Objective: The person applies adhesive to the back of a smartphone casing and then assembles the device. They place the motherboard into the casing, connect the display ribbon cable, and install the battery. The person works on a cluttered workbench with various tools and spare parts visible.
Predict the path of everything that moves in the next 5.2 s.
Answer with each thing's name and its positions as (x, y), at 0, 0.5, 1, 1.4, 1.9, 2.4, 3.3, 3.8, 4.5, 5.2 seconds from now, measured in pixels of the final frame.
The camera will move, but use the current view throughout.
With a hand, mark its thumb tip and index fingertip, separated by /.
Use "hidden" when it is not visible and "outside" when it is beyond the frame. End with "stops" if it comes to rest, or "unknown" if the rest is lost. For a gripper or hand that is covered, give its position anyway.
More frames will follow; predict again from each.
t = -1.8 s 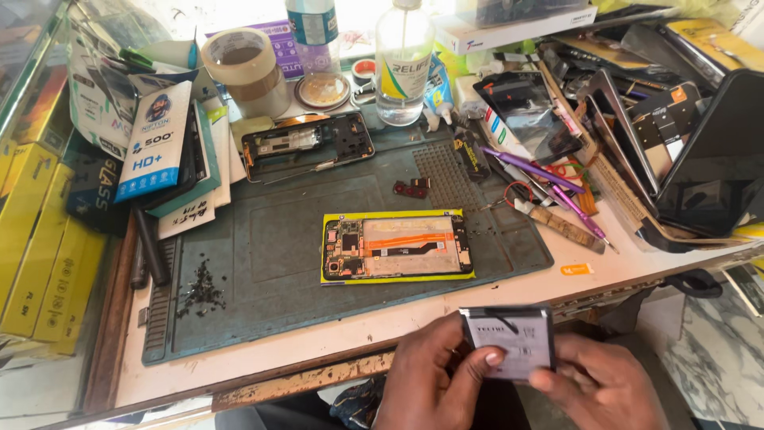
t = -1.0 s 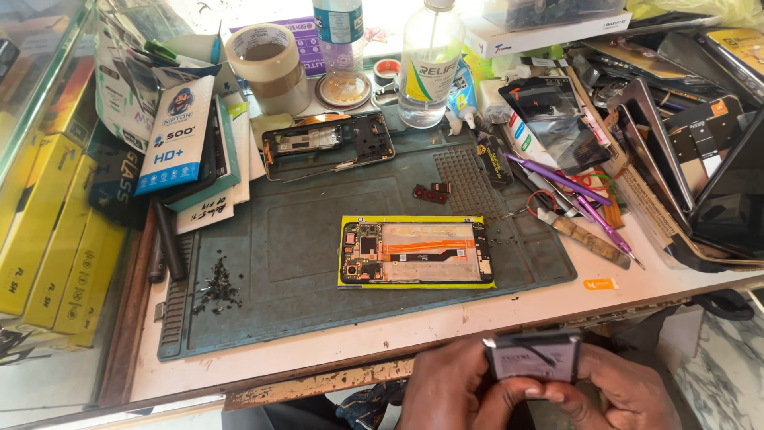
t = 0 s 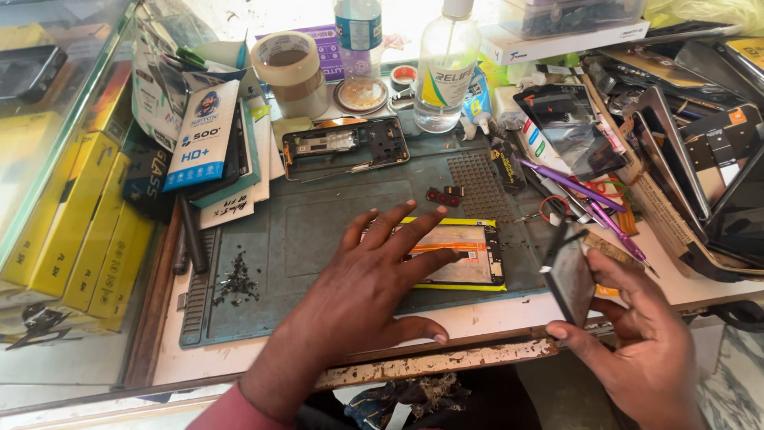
silver-labelled phone battery: (569, 275) (537, 256) (468, 250) (455, 248) (446, 249) (443, 245) (446, 243) (438, 252) stops
left hand: (448, 338)/(452, 249) (432, 324)/(424, 259) (421, 315)/(410, 262) (414, 308)/(400, 265) (412, 287)/(400, 219) (413, 286)/(399, 205) (411, 293)/(399, 191) (410, 292)/(397, 190) (412, 291)/(414, 220) (416, 291)/(416, 240)
right hand: (559, 323)/(595, 253) (536, 311)/(561, 235) (488, 290)/(480, 225) (478, 290)/(462, 231) (469, 292)/(449, 237) (466, 276)/(447, 231) (469, 281)/(462, 216) (464, 287)/(455, 232) (462, 283)/(445, 238) (473, 295)/(469, 237)

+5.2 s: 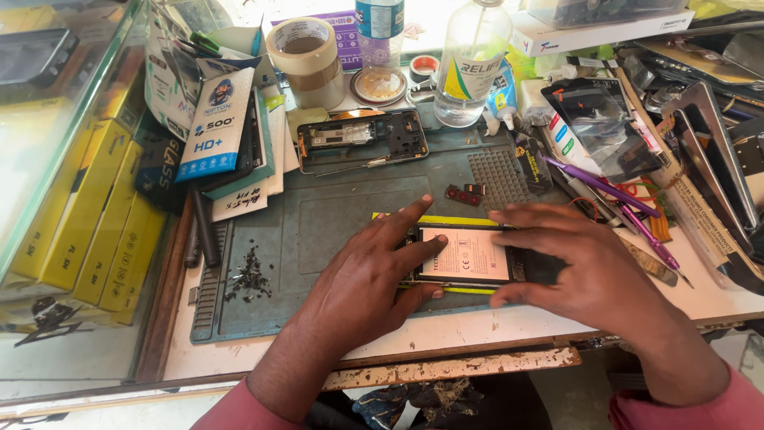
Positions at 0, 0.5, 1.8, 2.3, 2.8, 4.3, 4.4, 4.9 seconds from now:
left hand: (439, 297)/(440, 243) (440, 297)/(443, 240) (487, 372)/(472, 299) (463, 356)/(414, 269) (463, 345)/(416, 270) (458, 344)/(419, 272) (460, 345)/(419, 272) (458, 338)/(407, 255)
right hand: (499, 303)/(497, 241) (516, 296)/(513, 271) (441, 258)/(432, 240) (430, 254)/(417, 239) (424, 250)/(414, 237) (421, 250)/(413, 238) (422, 250)/(412, 239) (423, 245)/(411, 232)

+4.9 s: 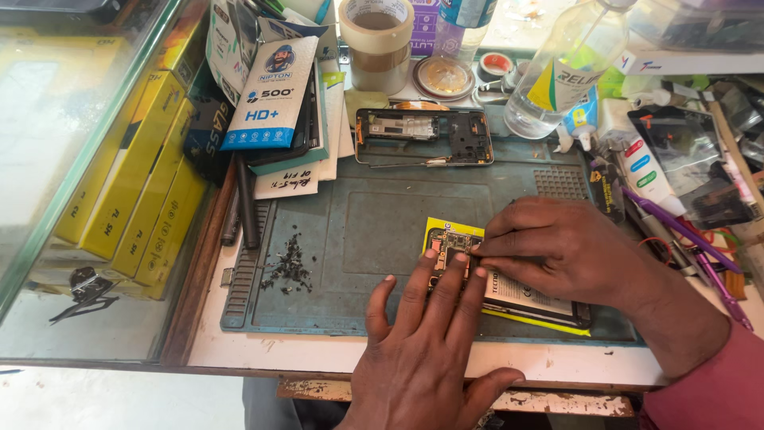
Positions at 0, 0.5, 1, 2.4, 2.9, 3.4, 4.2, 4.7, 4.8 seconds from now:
left hand: (517, 376)/(472, 276) (520, 372)/(461, 270) (519, 371)/(462, 273) (523, 375)/(462, 280) (520, 377)/(460, 280) (502, 377)/(446, 281) (501, 380)/(448, 278) (503, 383)/(458, 278) (506, 388)/(458, 278)
right hand: (491, 269)/(480, 253) (490, 274)/(481, 252) (487, 270)/(480, 255) (511, 279)/(478, 251) (495, 272)/(484, 254) (494, 280)/(483, 261) (506, 298)/(484, 286) (497, 301)/(486, 288) (496, 304)/(485, 290)

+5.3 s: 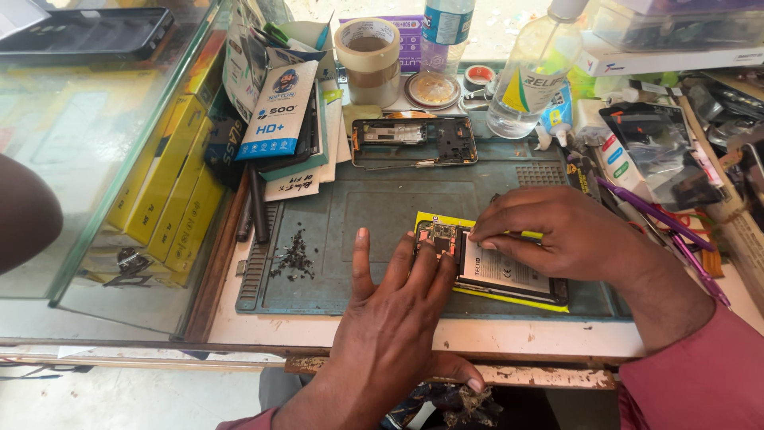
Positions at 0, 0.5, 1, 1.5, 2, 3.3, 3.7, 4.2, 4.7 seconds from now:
left hand: (487, 388)/(440, 249) (461, 337)/(441, 255) (467, 335)/(447, 255) (448, 306)/(431, 220) (440, 308)/(439, 217) (454, 304)/(458, 258) (460, 301)/(462, 268) (465, 286)/(463, 253) (469, 269)/(457, 246)
right hand: (493, 252)/(478, 240) (537, 278)/(517, 262) (534, 310)/(521, 284) (514, 311)/(510, 242) (518, 315)/(506, 244) (533, 313)/(510, 244) (535, 312)/(509, 244) (518, 290)/(507, 271) (504, 266)/(496, 247)

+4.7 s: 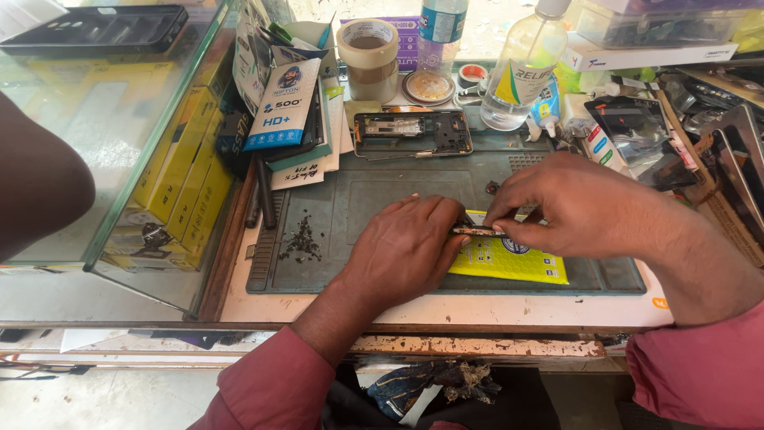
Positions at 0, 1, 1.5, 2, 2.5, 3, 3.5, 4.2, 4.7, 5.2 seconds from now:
opened smartphone with exposed motherboard: (483, 231) (482, 218) stops
left hand: (466, 239)/(455, 219) (467, 225)/(452, 211) stops
right hand: (498, 236)/(490, 221) (489, 222)/(491, 208) stops

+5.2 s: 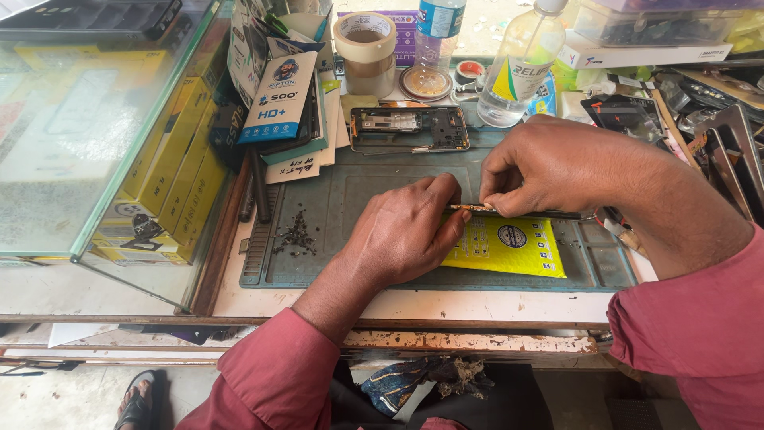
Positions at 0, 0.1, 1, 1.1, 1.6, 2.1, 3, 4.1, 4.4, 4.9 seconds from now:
left hand: (465, 215)/(448, 202) (465, 214)/(448, 202) (464, 214)/(447, 201) (465, 214)/(448, 201) (465, 214)/(449, 201) (464, 206)/(446, 197) (467, 204)/(445, 193) (463, 197)/(448, 194) stops
right hand: (485, 213)/(490, 202) (483, 213)/(490, 201) (483, 212)/(489, 200) (484, 211)/(490, 199) (484, 211)/(490, 200) (489, 208)/(497, 200) (493, 196)/(494, 191) (507, 209)/(492, 195) (500, 195)/(493, 187) (495, 196)/(494, 188)

